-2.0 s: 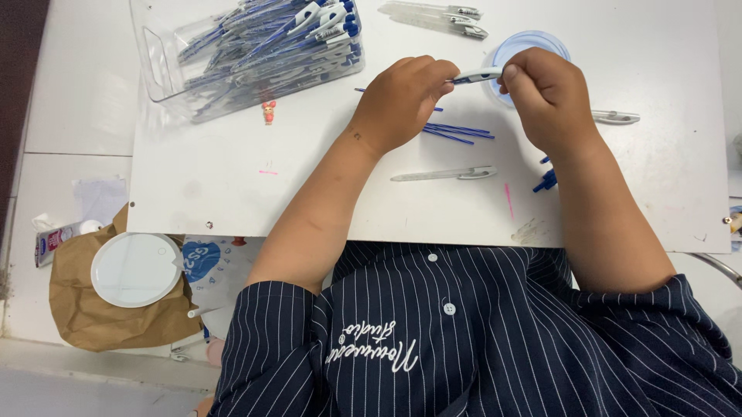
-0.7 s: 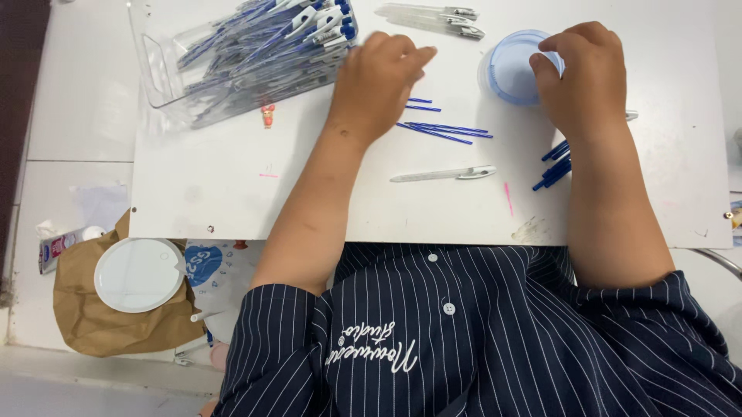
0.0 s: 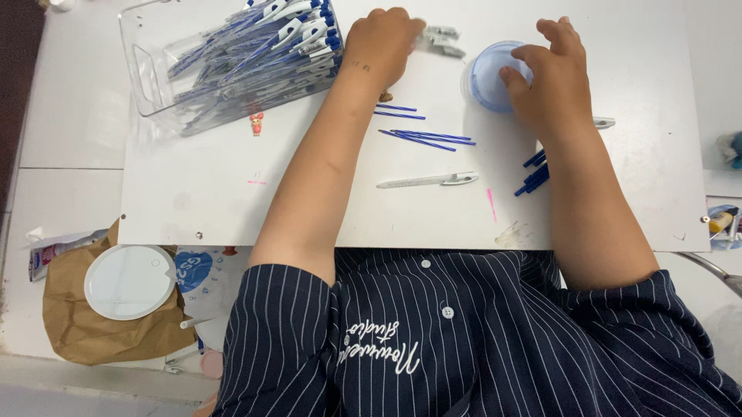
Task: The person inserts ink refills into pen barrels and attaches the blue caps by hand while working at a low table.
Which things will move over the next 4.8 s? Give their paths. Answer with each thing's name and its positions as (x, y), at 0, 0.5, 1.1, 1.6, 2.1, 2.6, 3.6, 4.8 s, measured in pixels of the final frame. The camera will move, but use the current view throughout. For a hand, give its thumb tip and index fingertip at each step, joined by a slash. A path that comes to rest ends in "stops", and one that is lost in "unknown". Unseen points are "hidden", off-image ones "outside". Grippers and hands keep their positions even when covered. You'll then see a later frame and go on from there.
clear pen barrel with white clip: (415, 30) (422, 72) (420, 41) (414, 53) (444, 71) (430, 60) (420, 53) (420, 72)
clear pen barrel with white clip: (422, 45) (427, 84) (408, 90) stops
clear pen barrel with white clip: (417, 38) (425, 79) (415, 79) stops
thin blue ink refill: (431, 134) (431, 134) (431, 134) (431, 134) (431, 134) (431, 134) (502, 41) (416, 74)
left hand: (397, 41)/(406, 46) (402, 87)/(399, 97) (393, 65)/(401, 55) (389, 72)/(393, 73) (397, 101)/(426, 89) (397, 89)/(414, 78) (377, 88)/(404, 67) (397, 83)/(400, 84)
right hand: (508, 69)/(513, 55) (501, 70)/(505, 66) (514, 76)/(512, 66) (482, 85)/(473, 73) (511, 55)/(493, 55) (472, 86)/(468, 67) (547, 49)/(524, 44) (552, 140)/(545, 140)

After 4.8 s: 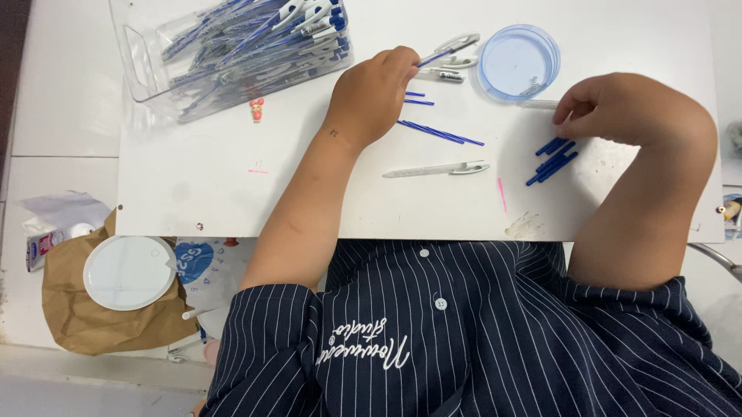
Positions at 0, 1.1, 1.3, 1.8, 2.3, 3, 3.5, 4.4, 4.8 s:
clear pen barrel with white clip: (431, 58) (440, 61) (443, 61) (447, 64) (447, 69) (451, 82) (457, 73) hidden hidden
thin blue ink refill: (427, 60) (435, 63) (438, 63) (441, 67) hidden hidden hidden hidden hidden
blue stick-shaped pen cap: (553, 142) (514, 129) (514, 128) (534, 56) (526, 63) (502, 78) (510, 61) hidden hidden
left hand: (406, 70)/(408, 71) (411, 75)/(417, 72) (412, 76)/(419, 74) (416, 79)/(427, 74) (410, 84)/(428, 76) (419, 93)/(435, 89) (423, 87)/(436, 81) (226, 11)/outside (277, 4)/outside
right hand: (566, 131)/(558, 131) (528, 125)/(525, 133) (536, 128)/(524, 136) (547, 70)/(543, 62) (537, 65)/(538, 59) (507, 79)/(508, 67) (521, 66)/(516, 62) (584, 22)/(588, 9) (567, 29)/(570, 15)

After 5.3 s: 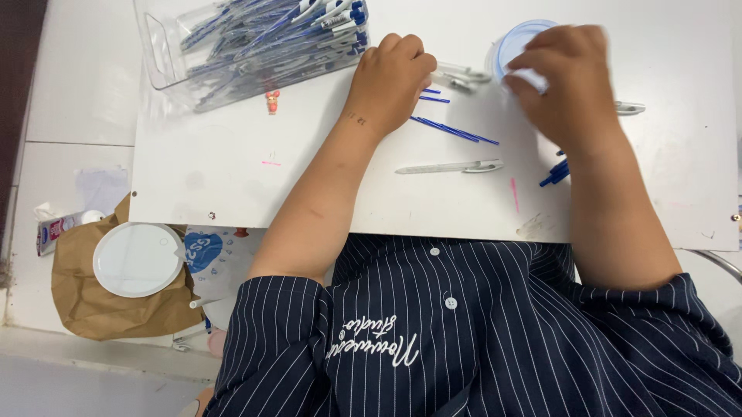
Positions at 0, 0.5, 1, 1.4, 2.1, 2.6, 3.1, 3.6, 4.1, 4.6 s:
clear pen barrel with white clip: (441, 79) (428, 89) (436, 84) (451, 70) (457, 73) (461, 73) (445, 31) (450, 36) (451, 34) (458, 53)
thin blue ink refill: (460, 133) (460, 133) (460, 133) (460, 133) (460, 133) (460, 133) (460, 133) (496, 89) (541, 34) (516, 46)
thin blue ink refill: (429, 90) (424, 96) (423, 105) stops
left hand: (417, 74)/(417, 79) (395, 79)/(425, 81) (403, 75)/(422, 84) (428, 67)/(443, 69) (434, 72)/(450, 72) (417, 71)/(453, 68) (419, 52)/(430, 40) (421, 54)/(431, 50) (420, 49)/(438, 42) (426, 62)/(442, 60)
right hand: (503, 80)/(509, 68) (547, 66)/(541, 62) (545, 72)/(550, 76) (554, 40)/(552, 49) (506, 74)/(509, 84) (511, 70)/(513, 79) (471, 126)/(470, 117) (470, 122)/(473, 127) (574, 36)/(561, 38) (563, 41)/(549, 45)

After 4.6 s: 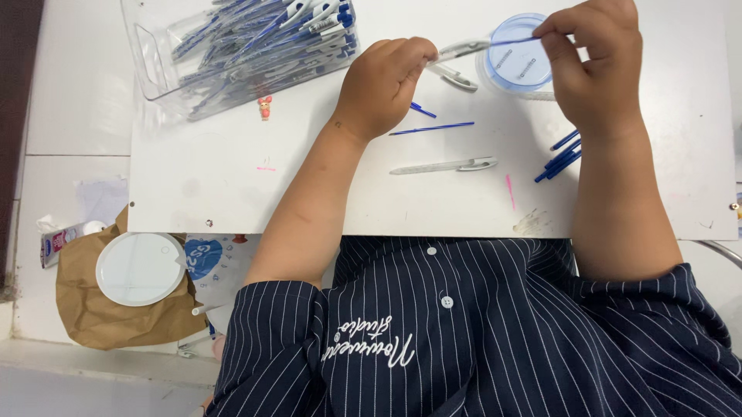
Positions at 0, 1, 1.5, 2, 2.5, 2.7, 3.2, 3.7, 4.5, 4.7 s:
clear pen barrel with white clip: (442, 54) (425, 52) (432, 60) (441, 60) (446, 65) (443, 64) (454, 72) (459, 72) (428, 51) (448, 50)
thin blue ink refill: (506, 43) (460, 37) (467, 48) (486, 45) (459, 62) hidden hidden hidden hidden hidden
blue stick-shaped pen cap: (566, 140) (566, 140) (559, 137) (556, 92) (530, 47) (518, 44) (486, 43) (484, 3) outside outside
left hand: (416, 62)/(431, 60) (417, 61)/(415, 58) (422, 70)/(419, 66) (431, 67)/(431, 65) (437, 73)/(435, 72) (436, 73)/(433, 70) (443, 81)/(438, 77) (448, 85)/(441, 79) (407, 53)/(422, 40) (411, 45)/(450, 33)
right hand: (553, 35)/(539, 40) (567, 123)/(562, 115) (556, 143)/(541, 147) (559, 80)/(546, 59) (556, 22)/(563, 19) (532, 31)/(541, 29) (507, 40)/(502, 72) (518, 39)/(503, 80) (579, 26)/(576, 9) outside

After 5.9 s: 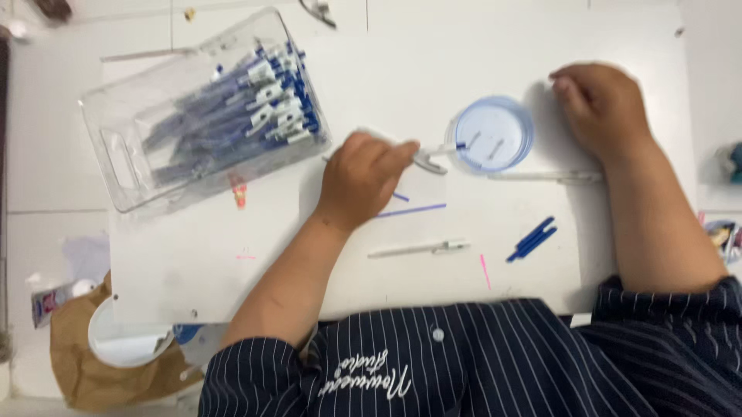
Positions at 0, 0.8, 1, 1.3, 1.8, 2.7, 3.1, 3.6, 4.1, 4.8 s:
clear pen barrel with white clip: (415, 153) (247, 79) (249, 78) hidden hidden hidden hidden hidden hidden hidden
clear pen barrel with white clip: (415, 156) (415, 156) (415, 156) (415, 156) (415, 156) (415, 156) (415, 156) (416, 143) (429, 143) (419, 134)
round light blue plastic dish: (493, 133) (493, 133) (493, 133) (493, 133) (498, 128) (498, 119) stops
left hand: (398, 155)/(413, 149) (225, 101)/(255, 77) (225, 97)/(253, 71) (378, 128)/(407, 109) (394, 138)/(423, 140) (378, 141)/(406, 136) (365, 149)/(379, 156) (407, 146)/(423, 140) (418, 139)/(426, 139) (403, 136)/(414, 136)
right hand: (561, 83)/(553, 78) (576, 91)/(573, 92) (576, 97)/(573, 97) (539, 120)/(541, 107) (542, 147)/(524, 144) (564, 121)/(533, 122) (558, 125)/(535, 124) (552, 110)/(539, 105) (476, 130)/(475, 105) (506, 121)/(502, 124)

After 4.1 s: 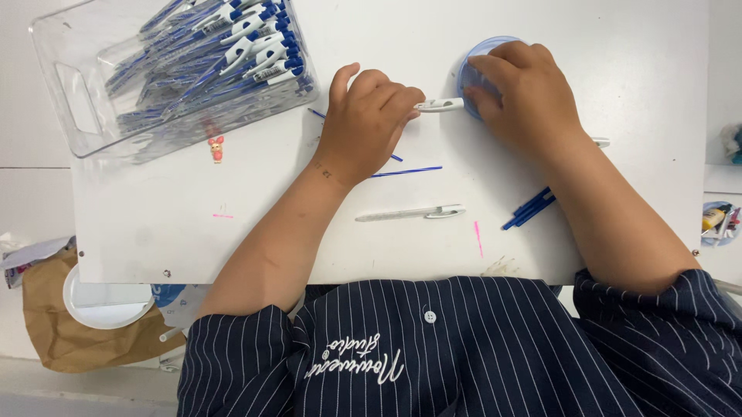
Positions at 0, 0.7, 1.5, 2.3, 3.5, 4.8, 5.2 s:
clear pen barrel with white clip: (420, 108) (406, 100) (432, 120) (401, 88) (417, 102) (404, 104) (410, 105)
thin blue ink refill: (401, 171) (401, 171) (401, 171) (437, 139) (432, 98) hidden hidden
blue stick-shaped pen cap: (532, 202) (532, 202) (532, 202) (532, 202) (532, 202) (497, 72) (491, 89)
left hand: (406, 104)/(416, 104) (389, 101)/(402, 101) (414, 120)/(424, 118) (376, 101)/(398, 89) (399, 109)/(411, 107) (396, 107)/(407, 100) (382, 115)/(409, 104)
right hand: (472, 91)/(472, 62) (507, 80)/(502, 84) (487, 103)/(477, 91) (485, 128)/(475, 131) (519, 104)/(534, 75) (526, 77)/(529, 69) (524, 87)/(522, 87)

